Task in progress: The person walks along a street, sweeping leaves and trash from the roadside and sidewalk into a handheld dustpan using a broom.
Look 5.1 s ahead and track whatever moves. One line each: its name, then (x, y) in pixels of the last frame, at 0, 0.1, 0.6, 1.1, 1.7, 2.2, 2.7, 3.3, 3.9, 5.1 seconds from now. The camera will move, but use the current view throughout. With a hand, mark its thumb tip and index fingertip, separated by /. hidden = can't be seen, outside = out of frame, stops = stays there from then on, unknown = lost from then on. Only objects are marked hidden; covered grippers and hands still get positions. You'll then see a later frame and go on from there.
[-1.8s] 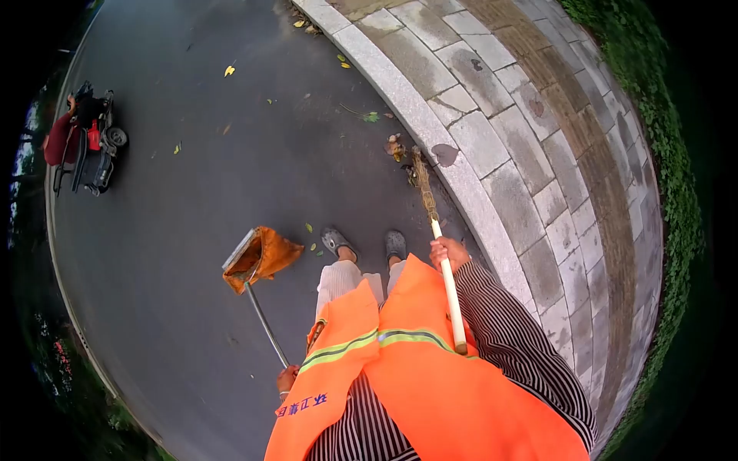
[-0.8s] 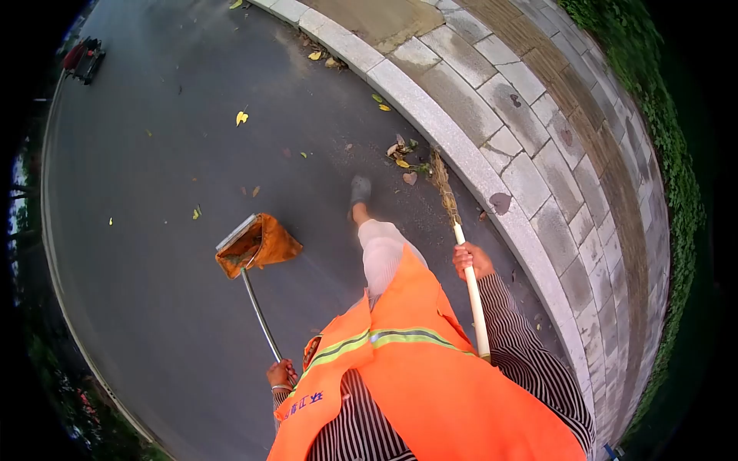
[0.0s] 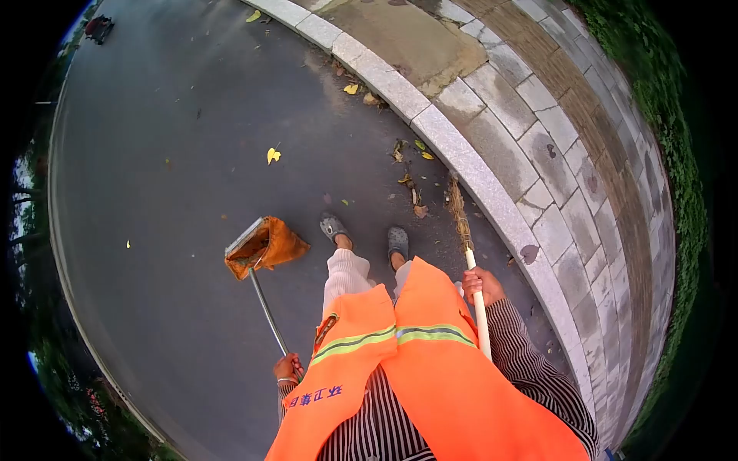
straw broom with white handle: (469, 252) (468, 254) (346, 161) (371, 149) (314, 79) (276, 48) (276, 37) (273, 32) (273, 38) (254, 18)
orange long-handled bag dustpan: (264, 247) (261, 236) (224, 187) (187, 142) (186, 83) (200, 47) (200, 37) (204, 27) (203, 22) (200, 20)
small yellow leaf: (351, 89) (351, 89) (351, 89) (351, 89) (351, 89) (336, 78) (321, 68) (299, 61) (293, 54) (293, 54)
left hand: (293, 354)/(294, 356) (284, 343)/(284, 344) (215, 282)/(213, 283) (179, 227)/(180, 228) (165, 147)/(165, 148) (157, 100)/(155, 101) (142, 85)/(142, 87) (143, 68)/(141, 72) (139, 60)/(138, 64) (133, 59)/(133, 59)
right hand: (468, 269)/(477, 274) (462, 266)/(471, 271) (342, 177)/(351, 182) (364, 149)/(368, 152) (302, 96)/(306, 94) (264, 62)/(266, 62) (260, 49)/(258, 50) (262, 42)/(259, 41) (254, 49)/(252, 51) (238, 25)/(238, 31)

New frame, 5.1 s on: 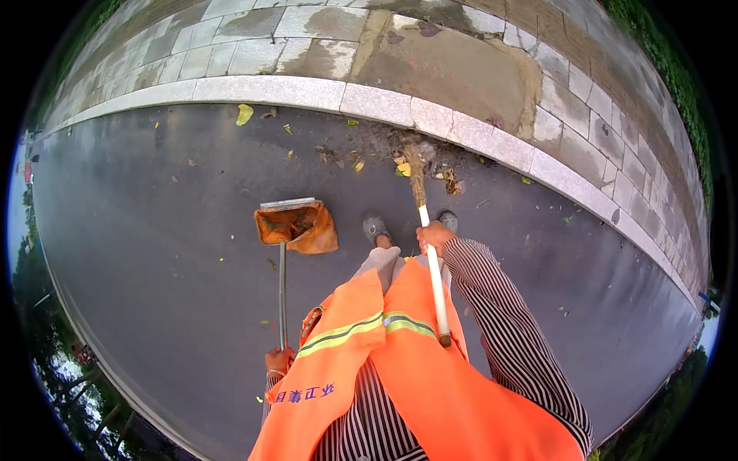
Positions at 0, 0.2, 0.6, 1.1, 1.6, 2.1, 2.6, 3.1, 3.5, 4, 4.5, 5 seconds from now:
straw broom with white handle: (422, 209) (412, 226) (466, 228) (452, 236) (459, 241) (452, 247) (450, 237) (370, 224) (323, 216) (328, 221) (320, 220) (299, 202)
orange long-handled bag dustpan: (295, 226) (295, 225) (292, 225) (290, 227) (294, 232) (297, 230) (263, 253) (212, 206) (228, 177) (241, 167) (246, 160) (238, 162)
small yellow leaf: (404, 169) (404, 169) (404, 169) (404, 169) (404, 169) (404, 169) (404, 169) (325, 166) (287, 163) (287, 158) (287, 152) hidden
left hand: (290, 349)/(289, 350) (289, 347)/(288, 347) (287, 350)/(288, 349) (286, 348)/(285, 348) (291, 352)/(291, 354) (293, 351)/(294, 352) (275, 369)/(275, 370) (199, 314)/(198, 315) (186, 253)/(184, 249) (191, 208)/(189, 206) (203, 181)/(201, 180) (197, 195)/(198, 190)
right hand: (419, 234)/(419, 237) (423, 259)/(426, 259) (456, 248)/(457, 251) (451, 266)/(454, 268) (464, 271)/(468, 274) (456, 280)/(459, 281) (439, 254)/(444, 256) (366, 251)/(367, 253) (323, 244)/(326, 246) (329, 251)/(333, 256) (309, 243)/(310, 246) (291, 230)/(292, 232)

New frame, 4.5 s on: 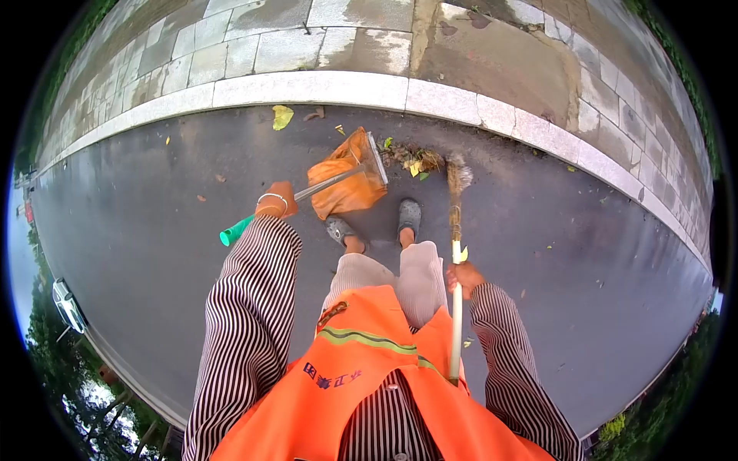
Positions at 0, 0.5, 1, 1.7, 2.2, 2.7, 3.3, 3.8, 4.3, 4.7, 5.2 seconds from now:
straw broom with white handle: (457, 242) (437, 226) (422, 260) (258, 205) (205, 168) (182, 179) (171, 194) (157, 209) (163, 205) (140, 201) (106, 187)
orange long-handled bag dustpan: (348, 176) (331, 178) (310, 181) (174, 219) (162, 176) (156, 171) (150, 179) (149, 187) (142, 195) (145, 197) (100, 215)
large yellow-green leaf: (283, 116) (283, 116) (283, 116) (283, 116) (283, 116) (213, 124) (174, 143) (150, 157) (140, 174) (147, 175) (109, 206)
left hand: (289, 207)/(284, 207) (276, 226)/(273, 217) (263, 270)/(261, 268) (192, 338)/(192, 338) (147, 251)/(145, 249) (138, 214)/(138, 215) (139, 216)/(137, 217) (147, 234)/(146, 236) (142, 221)/(143, 219) (149, 263)/(150, 261) (132, 275)/(134, 275)
right hand: (447, 269)/(451, 272) (431, 259)/(433, 260) (423, 299)/(433, 300) (266, 227)/(271, 229) (204, 188)/(203, 188) (184, 205)/(185, 205) (172, 219)/(174, 220) (158, 230)/(158, 229) (166, 222)/(167, 222) (143, 224)/(141, 222) (110, 197)/(108, 196)

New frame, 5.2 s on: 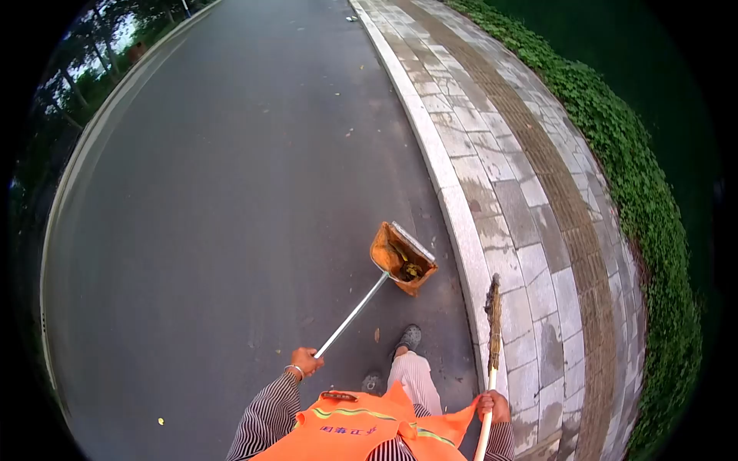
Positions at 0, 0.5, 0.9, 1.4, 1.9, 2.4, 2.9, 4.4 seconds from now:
straw broom with white handle: (494, 370) (489, 239) (448, 153) (434, 124) (391, 61) (375, 52) (365, 35) (340, 2)
orange long-handled bag dustpan: (402, 258) (336, 180) (306, 167) (297, 141) (276, 84) (273, 55) (277, 36) (295, 6)
left hand: (322, 361)/(320, 361) (302, 275)/(298, 277) (302, 220)/(304, 221) (295, 168)/(293, 168) (291, 91)/(291, 91) (287, 58)/(287, 57) (287, 39)/(287, 38) (295, 7)/(295, 7)
right hand: (486, 394)/(491, 397) (486, 235)/(491, 240) (449, 140)/(449, 139) (439, 123)/(437, 121) (394, 61)/(393, 61) (373, 53)/(372, 52) (366, 36)/(365, 36) (342, 1)/(342, 1)

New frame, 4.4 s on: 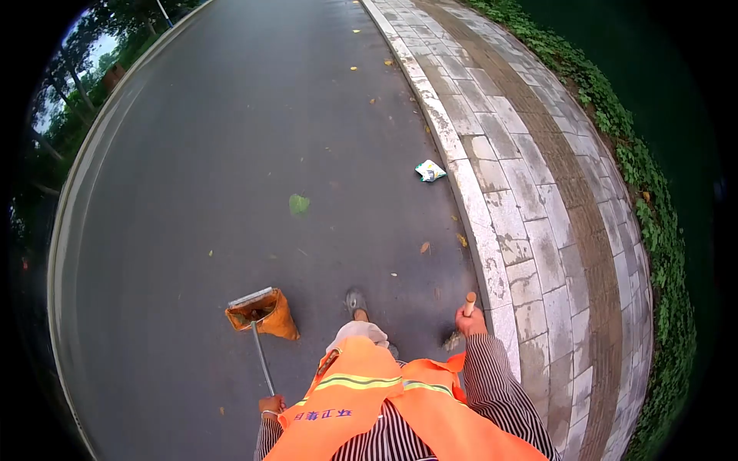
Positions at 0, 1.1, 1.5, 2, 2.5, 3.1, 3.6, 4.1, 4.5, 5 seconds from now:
straw broom with white handle: (464, 319) (440, 125) (428, 125) (430, 75) (402, 62) (395, 41) (379, 16) (373, 14) stops
orange long-handled bag dustpan: (263, 313) (387, 122) (380, 121) (355, 87) (309, 54) (314, 48) (321, 35) (335, 27) (341, 22) (341, 20)
white and green wrapper: (430, 171) (430, 171) (387, 103) (349, 84) (311, 55) (313, 47) (320, 34) (336, 26) (343, 21) (343, 19)
orange-yellow leaf: (387, 62) (387, 62) (387, 62) (387, 62) (387, 62) (387, 62) (387, 62) (368, 15) (367, 15) (353, 16)
left hand: (280, 398)/(281, 400) (353, 142)/(349, 143) (355, 137)/(352, 137) (331, 121)/(330, 122) (307, 84)/(306, 85) (305, 59)/(305, 58) (310, 40)/(310, 39) (318, 28)/(317, 29) (328, 22)/(326, 22) (328, 19)/(327, 18)
right hand: (472, 306)/(472, 305) (441, 134)/(443, 134) (443, 131)/(446, 130) (445, 80)/(444, 79) (404, 61)/(407, 61) (395, 41)/(396, 39) (379, 19)/(379, 18) (374, 15)/(374, 14) stops

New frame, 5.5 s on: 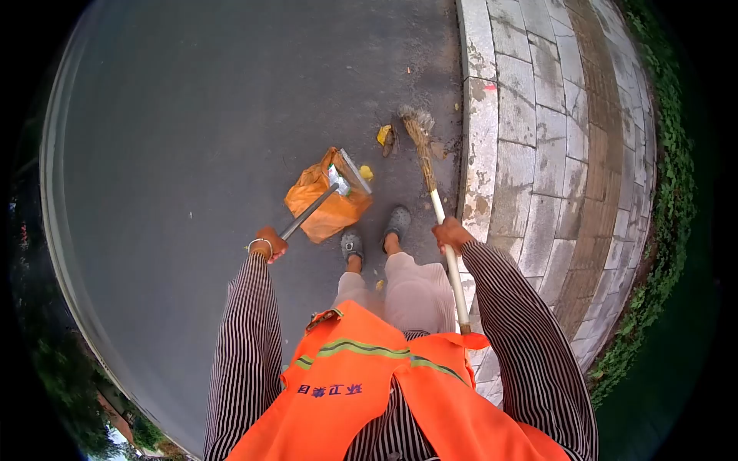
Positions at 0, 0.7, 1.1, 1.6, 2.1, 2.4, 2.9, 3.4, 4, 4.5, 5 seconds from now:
straw broom with white handle: (434, 194) (461, 226) (463, 236) (409, 268) (396, 264) (396, 283) (442, 160) (475, 11) outside outside outside
orange long-handled bag dustpan: (329, 196) (327, 196) (322, 193) (307, 200) (297, 201) (288, 205) (291, 90) outside outside outside outside
white and green wrapper: (338, 180) (335, 181) (331, 177) (319, 184) (306, 186) (301, 188) (292, 89) outside hidden hidden hidden
round yellow leaf: (366, 173) (366, 173) (366, 173) (366, 173) (366, 173) (349, 142) (316, 86) hidden hidden hidden hidden
orange-yellow leaf: (383, 135) (350, 186) (346, 184) (336, 186) (327, 188) hidden hidden hidden hidden hidden hidden
left hand: (283, 250)/(280, 253) (280, 249)/(278, 251) (281, 248)/(278, 251) (275, 252)/(274, 255) (266, 253)/(265, 256) (261, 266)/(259, 267) (238, 230)/(234, 231) (267, 73)/(265, 76) outside outside outside
right hand: (435, 236)/(439, 245) (458, 265)/(461, 268) (464, 281)/(467, 283) (427, 309)/(431, 310) (400, 306)/(409, 311) (421, 324)/(428, 316) (469, 220)/(471, 221) (496, 41)/(500, 42) outside outside outside

